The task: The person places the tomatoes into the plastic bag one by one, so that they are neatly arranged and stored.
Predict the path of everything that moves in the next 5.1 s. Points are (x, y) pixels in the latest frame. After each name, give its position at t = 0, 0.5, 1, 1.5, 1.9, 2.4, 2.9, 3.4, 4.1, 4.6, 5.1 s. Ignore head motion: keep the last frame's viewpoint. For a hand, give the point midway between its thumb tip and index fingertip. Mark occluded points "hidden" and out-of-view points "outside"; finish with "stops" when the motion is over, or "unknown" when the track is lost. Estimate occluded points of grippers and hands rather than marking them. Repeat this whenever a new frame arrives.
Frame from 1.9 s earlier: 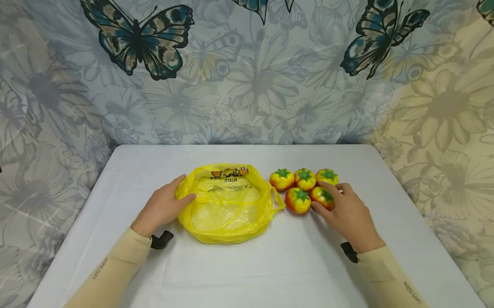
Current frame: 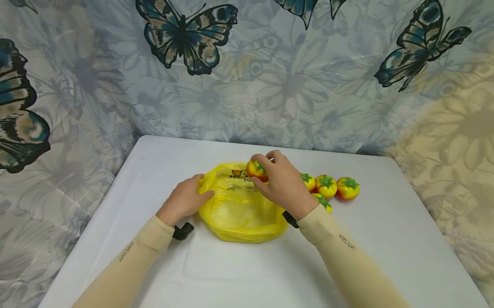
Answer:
red and yellow tomato: (259, 170) (235, 175) (231, 179) stops
red and yellow tomato: (320, 205) (320, 205) (320, 205) (320, 205) (320, 205) (320, 205) (320, 205) (319, 204) (319, 204) (319, 201) (313, 188)
right hand: (259, 172) (235, 175) (230, 179) (229, 181) (228, 180) (262, 183) (322, 193) (324, 203) (322, 204) (323, 202) (316, 188)

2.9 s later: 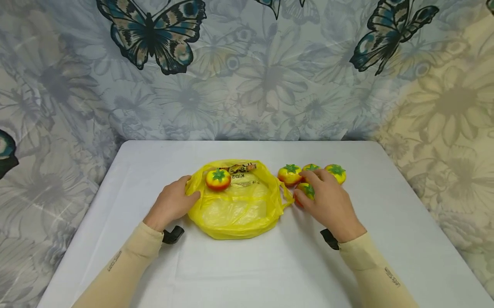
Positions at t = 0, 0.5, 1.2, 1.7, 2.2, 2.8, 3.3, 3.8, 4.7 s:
red and yellow tomato: (306, 196) (306, 195) (305, 195) (305, 192) (298, 179) (258, 166) (242, 169) (241, 174) (241, 176)
right hand: (306, 183) (310, 193) (308, 195) (309, 192) (300, 179) (258, 167) (242, 170) (240, 175) (240, 178)

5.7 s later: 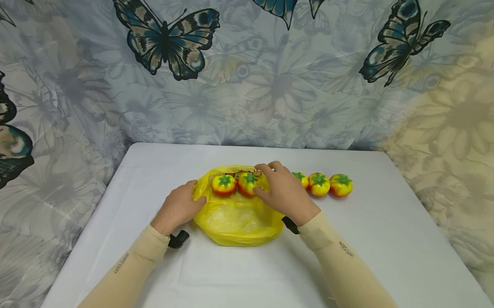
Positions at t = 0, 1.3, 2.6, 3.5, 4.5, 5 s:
red and yellow tomato: (341, 185) (341, 185) (342, 184) (347, 182) (340, 177) (309, 177)
right hand: (261, 180) (347, 180) (343, 182) (349, 180) (341, 175) (309, 176)

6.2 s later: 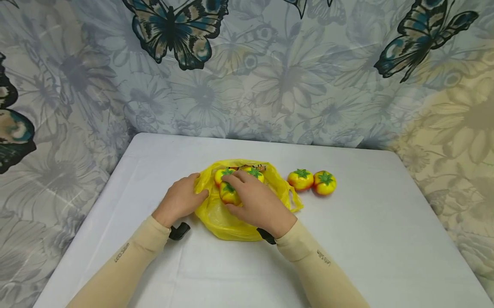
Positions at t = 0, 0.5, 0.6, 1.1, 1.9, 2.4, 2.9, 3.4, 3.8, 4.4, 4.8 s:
red and yellow tomato: (232, 192) (224, 203) (223, 205) (221, 207) stops
right hand: (230, 193) (222, 203) (222, 205) (220, 207) (219, 210) (223, 207) (271, 186) (321, 172) (326, 175) (326, 180) (325, 180)

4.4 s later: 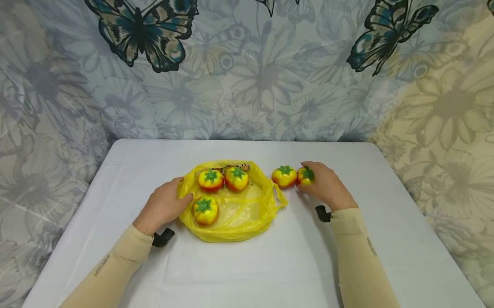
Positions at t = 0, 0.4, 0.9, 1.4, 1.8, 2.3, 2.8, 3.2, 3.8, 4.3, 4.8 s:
red and yellow tomato: (307, 177) (307, 176) (310, 174) (311, 172) (311, 172) (304, 170) (273, 169) (248, 171) (231, 188) (230, 203) (230, 209)
right hand: (307, 175) (307, 175) (311, 173) (312, 170) (311, 169) (304, 168) (274, 166) (247, 170) (230, 188) (228, 204) (229, 210)

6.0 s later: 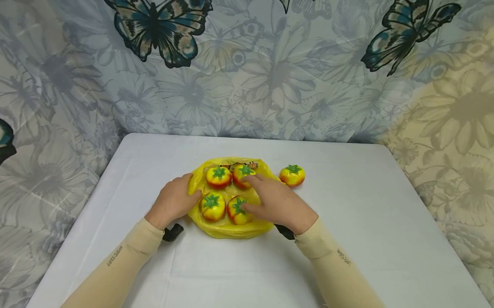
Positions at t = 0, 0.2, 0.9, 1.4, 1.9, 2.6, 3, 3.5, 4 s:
red and yellow tomato: (292, 176) (292, 176) (292, 176) (292, 176) (292, 175) (294, 172) (292, 168) (281, 170) (271, 175)
right hand: (249, 194) (268, 177) (296, 164) (294, 169) (292, 171) (294, 168) (292, 164) (280, 167) (269, 174)

